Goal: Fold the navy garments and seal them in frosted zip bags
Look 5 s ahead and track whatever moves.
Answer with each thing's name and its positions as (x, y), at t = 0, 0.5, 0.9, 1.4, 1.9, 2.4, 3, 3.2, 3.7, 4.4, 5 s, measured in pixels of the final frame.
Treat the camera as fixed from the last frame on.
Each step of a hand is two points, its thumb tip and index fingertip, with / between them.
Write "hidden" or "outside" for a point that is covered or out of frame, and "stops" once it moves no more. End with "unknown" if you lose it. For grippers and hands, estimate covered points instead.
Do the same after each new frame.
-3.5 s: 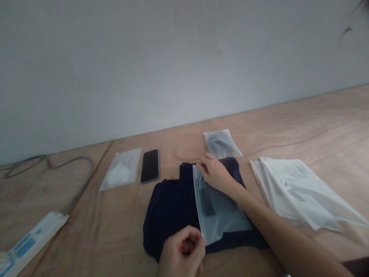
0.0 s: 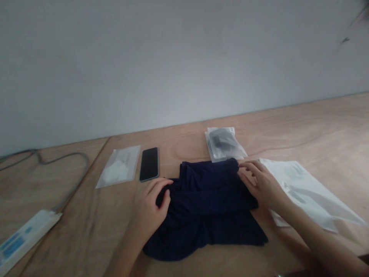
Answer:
navy garment: (205, 194) (207, 191) (207, 192) (207, 197) (195, 207) (210, 198) (210, 199) (207, 201) (230, 185) (231, 195) (203, 204)
left hand: (168, 188)/(173, 183) (185, 171)/(187, 173) (190, 171)/(191, 170) (184, 203)/(191, 202) (144, 228)/(138, 220) (193, 212)/(194, 212) (192, 221)/(188, 214) (186, 219)/(183, 213) (250, 210)/(255, 205) (215, 204)/(215, 192) (187, 220)/(197, 203)
right hand: (240, 174)/(237, 168) (242, 166)/(235, 162) (250, 172)/(244, 170) (253, 186)/(244, 184) (173, 185)/(168, 184) (196, 169)/(192, 172) (194, 170)/(193, 171) (189, 179)/(189, 178) (242, 165)/(235, 164) (244, 188)/(237, 182) (217, 209)/(204, 197)

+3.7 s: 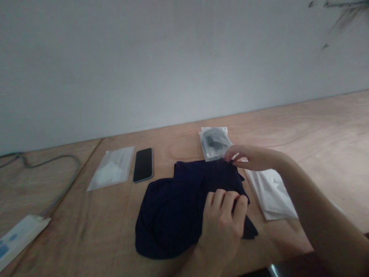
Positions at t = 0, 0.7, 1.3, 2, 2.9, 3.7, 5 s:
navy garment: (222, 182) (223, 192) (196, 202) (195, 198) (193, 202) (197, 200) (196, 210)
frosted zip bag: (277, 189) (277, 189) (277, 189) (292, 182) (218, 184) (226, 174) (197, 172)
left hand: (241, 205)/(245, 201) (208, 202)/(208, 190) (181, 218)/(190, 201) (173, 217)/(180, 205) (175, 207)/(173, 201) (191, 200)/(179, 187) (189, 208)/(179, 196)
right hand: (233, 163)/(227, 163) (236, 185)/(229, 180) (210, 206)/(197, 195) (252, 178)/(254, 173) (214, 178)/(218, 186) (240, 184)/(225, 185) (200, 190)/(188, 191)

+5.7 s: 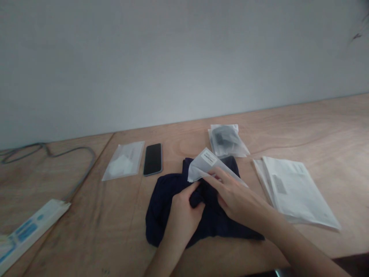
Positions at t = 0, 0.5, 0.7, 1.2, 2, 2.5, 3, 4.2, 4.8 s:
frosted zip bag: (212, 168) (208, 168) (208, 172) (208, 171) (212, 189) (212, 194) (208, 194) (207, 196) (214, 201)
left hand: (200, 202)/(205, 180) (199, 185)/(192, 176) (196, 183)/(190, 176) (210, 186)/(194, 171) (189, 182)/(190, 181) (206, 188)/(201, 181) (199, 193)/(198, 180) (213, 201)/(205, 190) (184, 177)/(183, 183)
right hand: (224, 193)/(198, 178) (230, 191)/(224, 185) (226, 197)/(225, 200) (227, 194)/(227, 199) (226, 186)/(227, 185) (221, 192)/(214, 178) (212, 194)/(204, 171) (209, 199)/(198, 179) (195, 170)/(192, 175)

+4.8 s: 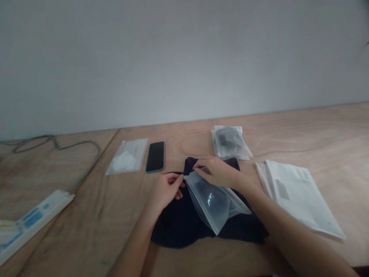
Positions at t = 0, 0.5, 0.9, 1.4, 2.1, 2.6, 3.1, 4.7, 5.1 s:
navy garment: (213, 202) (216, 200) (217, 200) (215, 198) (208, 191) (201, 186) (198, 139) (203, 141) (203, 141)
frosted zip bag: (216, 202) (218, 200) (220, 201) (215, 197) (208, 190) (201, 186) (198, 139) (203, 141) (203, 141)
navy garment: (182, 219) (182, 219) (182, 219) (182, 219) (182, 219) (182, 219) (182, 219) (205, 198) (205, 189)
left hand: (186, 176)/(185, 182) (193, 172)/(193, 177) (198, 170)/(196, 174) (197, 178)/(196, 182) (201, 215)/(197, 224) (207, 209)/(203, 219) (198, 204)/(198, 205) unknown
right hand: (198, 169)/(194, 174) (199, 167)/(197, 172) (200, 169)/(200, 173) (196, 161)/(195, 163) (203, 181)/(201, 166) (212, 185)/(199, 179) (206, 139)/(199, 133) (269, 219)/(257, 207) (245, 182)/(238, 176)

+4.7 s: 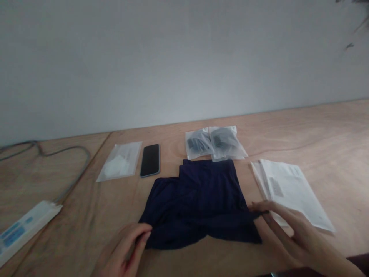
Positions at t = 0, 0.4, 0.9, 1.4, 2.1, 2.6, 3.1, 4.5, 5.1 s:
navy garment: (202, 202) (202, 192) (206, 189) (196, 196) (195, 197) (210, 191) (208, 196) (203, 196) (205, 196)
right hand: (265, 219)/(253, 207) (240, 182)/(233, 177) (238, 169)/(234, 169) (225, 179)/(220, 179) (182, 170)/(175, 173) (204, 169)/(197, 168) (201, 170)/(194, 171) (219, 195)/(209, 184) (246, 186)/(239, 175)

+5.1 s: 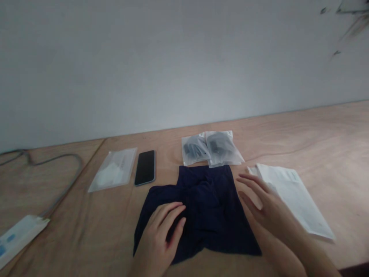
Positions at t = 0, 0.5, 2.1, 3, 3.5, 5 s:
navy garment: (202, 205) (202, 205) (175, 218) (200, 208) (196, 208) (197, 214)
frosted zip bag: (291, 196) (290, 194) (209, 194) (213, 184) (207, 185) (208, 205)
left hand: (182, 219)/(188, 208) (183, 216)/(185, 214) (159, 220)/(161, 209) (195, 215)/(202, 194) (193, 203)/(191, 191) (191, 199)/(191, 197)
right hand: (244, 194)/(237, 182) (268, 187)/(270, 194) (214, 209)/(210, 199) (218, 207)/(197, 186) (226, 214)/(220, 213) (217, 207)/(208, 188)

